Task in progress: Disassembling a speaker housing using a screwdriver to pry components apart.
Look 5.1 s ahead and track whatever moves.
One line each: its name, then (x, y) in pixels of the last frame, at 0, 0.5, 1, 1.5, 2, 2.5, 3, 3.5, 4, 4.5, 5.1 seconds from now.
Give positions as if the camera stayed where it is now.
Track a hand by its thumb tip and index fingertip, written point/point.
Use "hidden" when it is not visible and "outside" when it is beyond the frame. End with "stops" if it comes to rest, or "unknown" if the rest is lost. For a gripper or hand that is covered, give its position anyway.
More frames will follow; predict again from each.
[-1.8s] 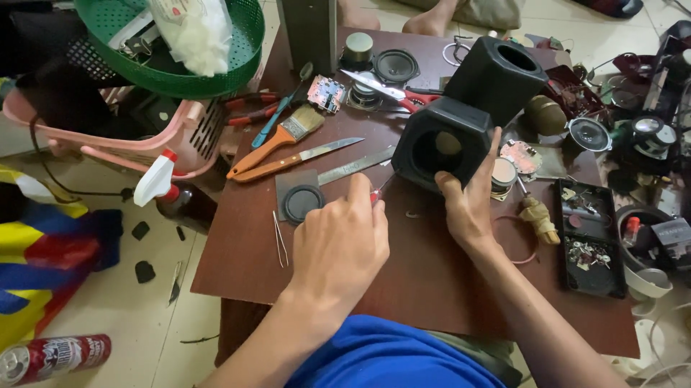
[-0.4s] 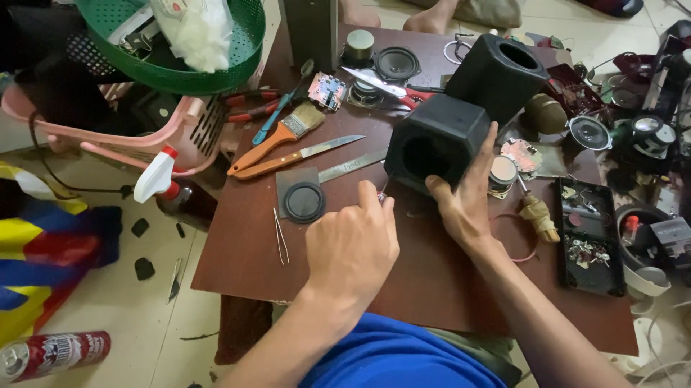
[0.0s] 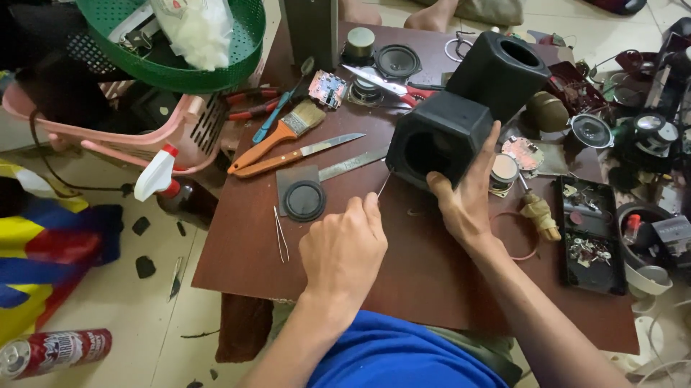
red-handled screwdriver: (378, 198) (366, 199) (353, 206) (354, 210) (352, 208) (351, 205) (357, 199) (367, 193) (371, 191) (388, 200) (382, 196)
left hand: (374, 200)/(360, 221) (377, 201)/(352, 208) (356, 218)/(338, 218) (363, 222)/(342, 212) (369, 217)/(344, 211) (366, 213)/(338, 207) (362, 212)/(346, 197) (369, 200)/(346, 209) (368, 196)/(345, 214) (398, 202)/(400, 182) (407, 184)/(381, 187)

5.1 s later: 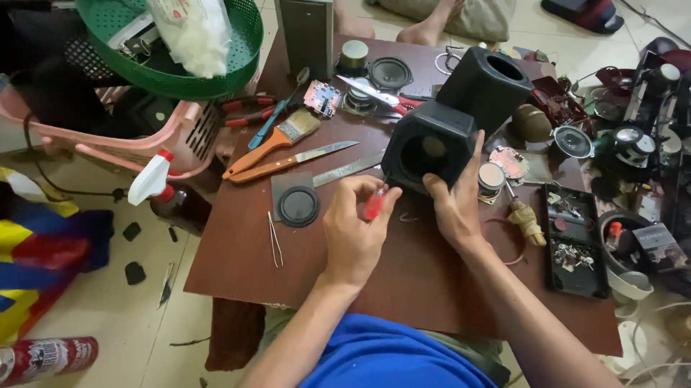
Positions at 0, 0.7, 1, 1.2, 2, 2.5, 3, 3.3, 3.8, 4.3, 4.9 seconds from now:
black octagonal speaker housing: (429, 148) (430, 149) (431, 148) (432, 148) (432, 145) (415, 145) (391, 156) (398, 150) (433, 145) stops
red-handled screwdriver: (377, 199) (367, 196) (366, 205) (360, 210) (347, 205) (334, 200) (346, 199) (354, 198) (367, 196) (369, 206) (382, 193)
left hand: (401, 188)/(375, 191) (390, 177)/(384, 182) (387, 183)/(379, 184) (385, 191)/(381, 190) (349, 211)/(359, 190) (352, 197)/(352, 187) (364, 182)/(368, 197) (376, 178)/(379, 197) (364, 216)/(368, 192) (374, 212)/(374, 201) (376, 215)/(382, 199)
right hand: (426, 180)/(484, 130) (426, 180)/(483, 131) (428, 178)/(485, 131) (428, 178)/(485, 131) (427, 176)/(486, 129) (424, 144)/(441, 123) (384, 168)/(444, 124) (381, 177)/(437, 126) (437, 165)/(478, 129) (433, 171)/(477, 126) (431, 175)/(478, 125)

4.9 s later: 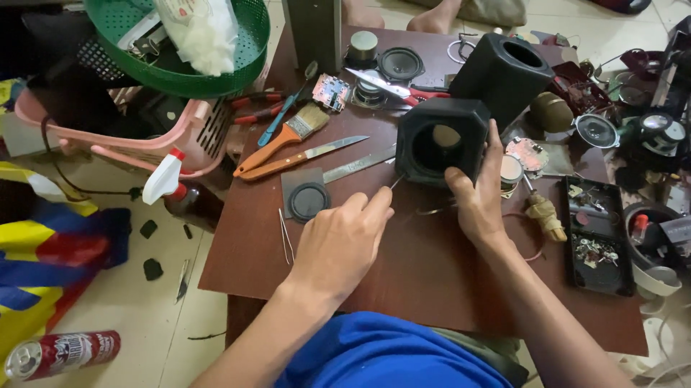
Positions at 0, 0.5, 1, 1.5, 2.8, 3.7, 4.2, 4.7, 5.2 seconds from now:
red-handled screwdriver: (390, 190) (383, 194) (375, 206) (362, 217) (360, 205) (359, 212) (354, 207) stops
left hand: (385, 212)/(390, 196) (385, 206)/(380, 202) (375, 206)/(378, 210) (378, 226)/(364, 214) (359, 202)/(345, 215) (370, 220)/(348, 210) (364, 218)/(346, 206) (362, 213)/(349, 207) (372, 205)/(352, 216)
right hand: (441, 170)/(491, 115) (439, 175)/(495, 119) (425, 184)/(492, 118) (422, 190)/(488, 119) (424, 185)/(488, 118) stops

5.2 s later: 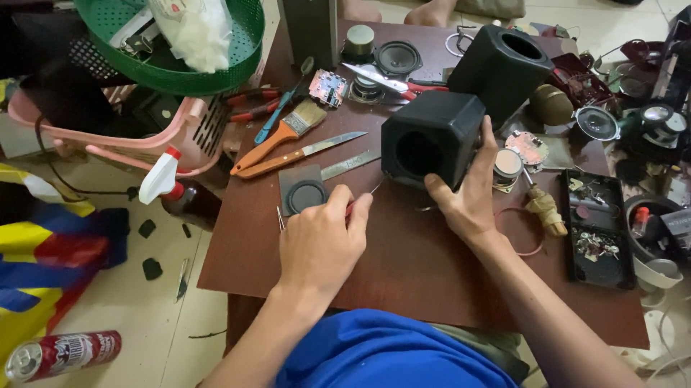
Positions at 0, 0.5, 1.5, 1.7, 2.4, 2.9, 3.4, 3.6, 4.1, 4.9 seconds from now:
black octagonal speaker housing: (433, 140) (424, 142) (435, 138) (440, 134) (446, 134) (442, 135) (442, 135) (441, 134) (433, 135) (431, 136)
red-handled screwdriver: (355, 204) (359, 207) (365, 202) (366, 198) (368, 193) (374, 191) (369, 190) (365, 190) (353, 206) (353, 186)
left hand: (370, 202)/(350, 214) (372, 210)/(350, 219) (369, 213)/(357, 201) (377, 200)/(353, 211) (381, 194)/(360, 204) (384, 190)/(363, 188) (383, 194)/(358, 184) (366, 205)/(352, 191) (355, 218)/(345, 207) (356, 175)/(334, 200)
right hand: (422, 179)/(487, 113) (417, 185)/(482, 111) (426, 177)/(491, 114) (436, 170)/(489, 117) (449, 163)/(487, 116) (441, 164)/(487, 111) (445, 163)/(488, 112) (441, 164)/(487, 112) (423, 176)/(489, 111) (420, 179)/(491, 112)

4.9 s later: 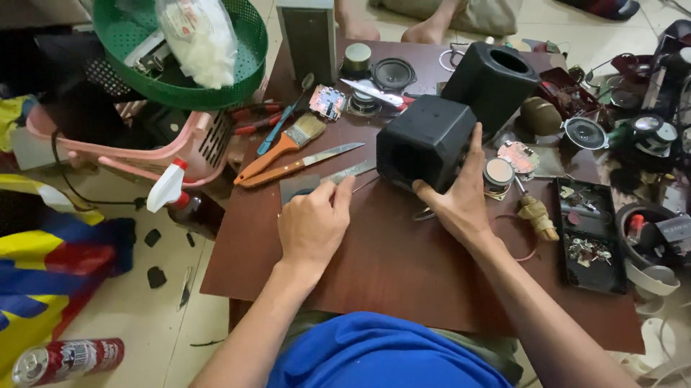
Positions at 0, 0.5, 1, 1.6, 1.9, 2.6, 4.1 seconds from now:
red-handled screwdriver: (351, 193) (358, 206) (354, 198) (334, 193) (338, 189) (344, 189) (355, 193)
left hand: (354, 182)/(333, 206) (357, 211)/(347, 225) (352, 199)/(345, 219) (345, 182)/(339, 196) (346, 195)/(338, 187) (355, 203)/(342, 183) (352, 192)/(339, 205)

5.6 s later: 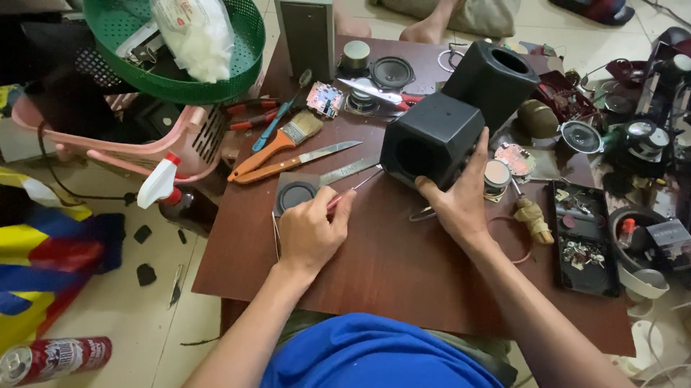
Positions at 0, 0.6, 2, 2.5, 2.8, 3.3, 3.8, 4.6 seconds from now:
left hand: (354, 196)/(336, 207) (367, 199)/(340, 221) (351, 193)/(341, 187) (350, 189)/(338, 191) (353, 203)/(348, 193) (348, 200)/(347, 188) (353, 201)/(342, 179) (348, 191)/(343, 185)

